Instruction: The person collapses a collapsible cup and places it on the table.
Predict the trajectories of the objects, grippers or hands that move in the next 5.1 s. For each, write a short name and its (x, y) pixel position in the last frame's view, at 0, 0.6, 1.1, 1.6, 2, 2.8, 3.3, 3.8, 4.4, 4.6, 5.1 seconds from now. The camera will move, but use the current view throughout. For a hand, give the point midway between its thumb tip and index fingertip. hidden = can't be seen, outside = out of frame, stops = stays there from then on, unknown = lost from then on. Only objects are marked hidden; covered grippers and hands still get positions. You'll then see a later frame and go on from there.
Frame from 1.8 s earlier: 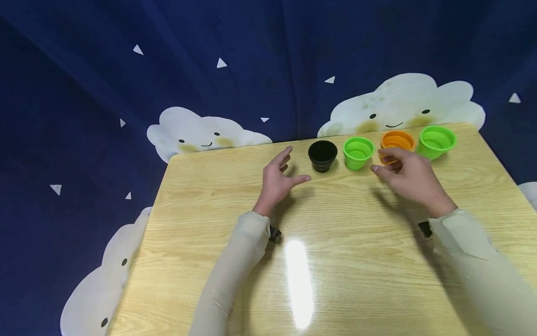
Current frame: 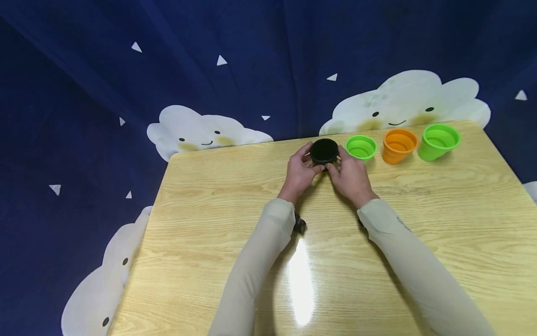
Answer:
black collapsible cup: (324, 153) (322, 151) (323, 154) (325, 159) (327, 157) (328, 164) (328, 177) (331, 177) (337, 165) (335, 167) (326, 160)
left hand: (320, 154) (318, 152) (317, 155) (318, 159) (317, 160) (321, 166) (322, 166) (326, 165) (328, 180) (328, 180) (321, 165)
right hand: (333, 155) (331, 152) (332, 158) (334, 163) (336, 160) (338, 169) (338, 169) (339, 164) (344, 156) stops

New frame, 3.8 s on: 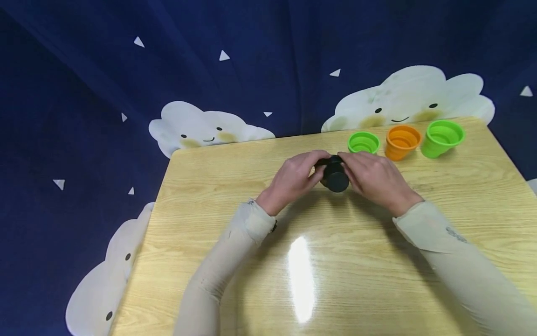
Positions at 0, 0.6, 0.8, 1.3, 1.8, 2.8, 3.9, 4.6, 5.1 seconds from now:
black collapsible cup: (334, 174) (340, 162) (338, 163) (329, 156) (328, 148) (334, 157) stops
left hand: (329, 161) (331, 176) (331, 176) (324, 161) (323, 156) (329, 167) (326, 164) (329, 156) (328, 156)

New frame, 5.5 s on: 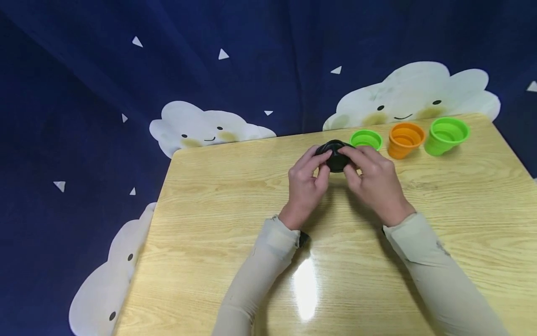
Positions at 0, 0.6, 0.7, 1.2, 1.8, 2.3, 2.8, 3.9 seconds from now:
right hand: (348, 155) (352, 153) (355, 152) (353, 148) (354, 148) (355, 143) (356, 150) (357, 158)

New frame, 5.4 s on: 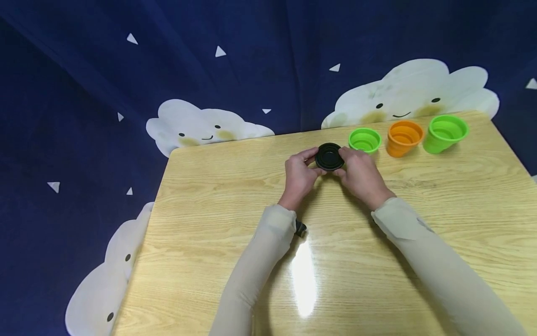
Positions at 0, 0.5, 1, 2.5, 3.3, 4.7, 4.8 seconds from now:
green collapsible cup: (365, 142) (365, 142) (365, 142) (365, 142) (368, 142) (370, 158) (369, 158)
left hand: (325, 159) (325, 160) (324, 163) (352, 145) (358, 141) (348, 158) (347, 159)
right hand: (340, 161) (340, 167) (339, 169) (375, 152) (376, 145) (367, 158) (366, 159)

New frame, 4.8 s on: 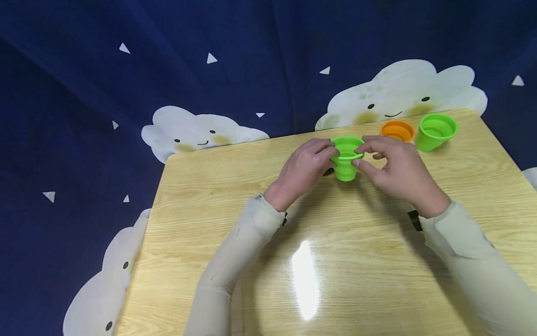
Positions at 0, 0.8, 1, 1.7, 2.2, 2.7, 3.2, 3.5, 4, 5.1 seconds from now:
green collapsible cup: (347, 158) (347, 165) (347, 167) (349, 168) (357, 159) (346, 155) (337, 148) (337, 148) (341, 150) (345, 152)
left hand: (339, 160) (336, 159) (335, 158) (342, 156) (346, 180) (341, 169) (333, 160) (334, 163) (335, 165) (330, 151)
right hand: (357, 159) (360, 163) (361, 163) (358, 154) (365, 146) (360, 143) (354, 159) (355, 158) (354, 156) (358, 143)

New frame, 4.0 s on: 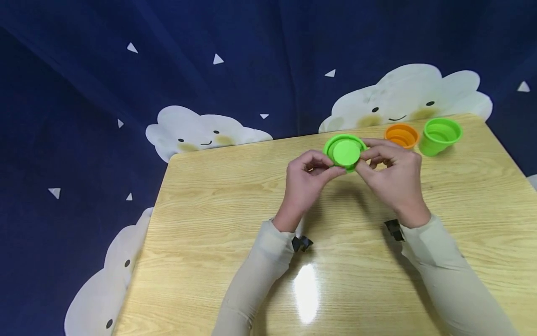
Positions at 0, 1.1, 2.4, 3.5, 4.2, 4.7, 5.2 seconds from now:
left hand: (340, 167) (335, 153) (335, 148) (337, 149) (333, 147) (338, 154) (340, 154)
right hand: (359, 158) (363, 145) (362, 147) (361, 151) (364, 145) stops

